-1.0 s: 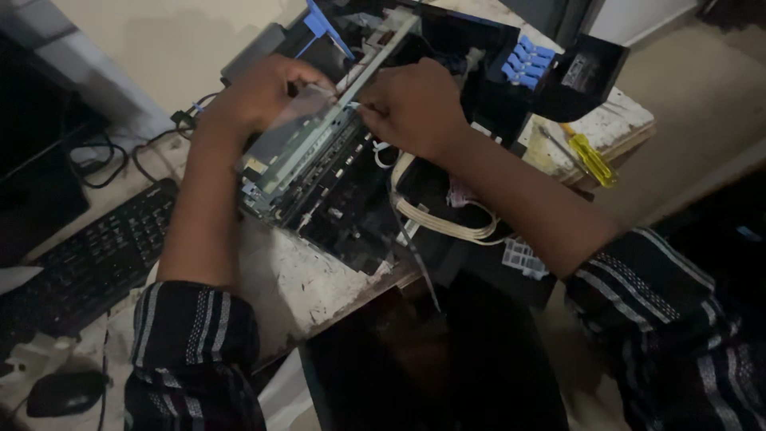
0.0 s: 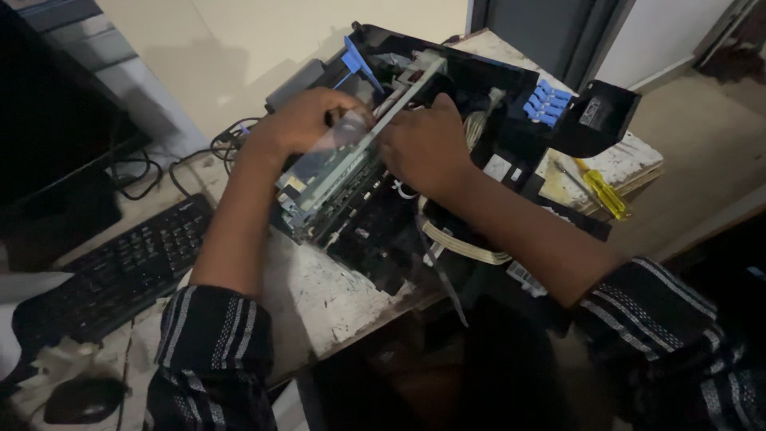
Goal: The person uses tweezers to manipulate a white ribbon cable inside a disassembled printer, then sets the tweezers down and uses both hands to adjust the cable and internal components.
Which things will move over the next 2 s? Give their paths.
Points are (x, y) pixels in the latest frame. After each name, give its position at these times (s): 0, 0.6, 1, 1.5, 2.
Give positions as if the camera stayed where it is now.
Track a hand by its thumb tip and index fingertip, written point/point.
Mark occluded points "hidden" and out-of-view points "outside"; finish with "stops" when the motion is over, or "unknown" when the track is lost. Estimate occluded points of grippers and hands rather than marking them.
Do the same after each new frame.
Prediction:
white ribbon cable: (399, 186) (401, 180) (389, 148) (396, 173) (380, 144)
left hand: (361, 142)/(370, 122) (362, 142)/(369, 122) (366, 133)/(364, 123) (364, 136)/(367, 119) (337, 115)/(336, 110)
right hand: (386, 148)/(397, 151) (378, 148)/(383, 145) (387, 159)/(392, 140) (385, 151)/(390, 148) (400, 120)/(395, 110)

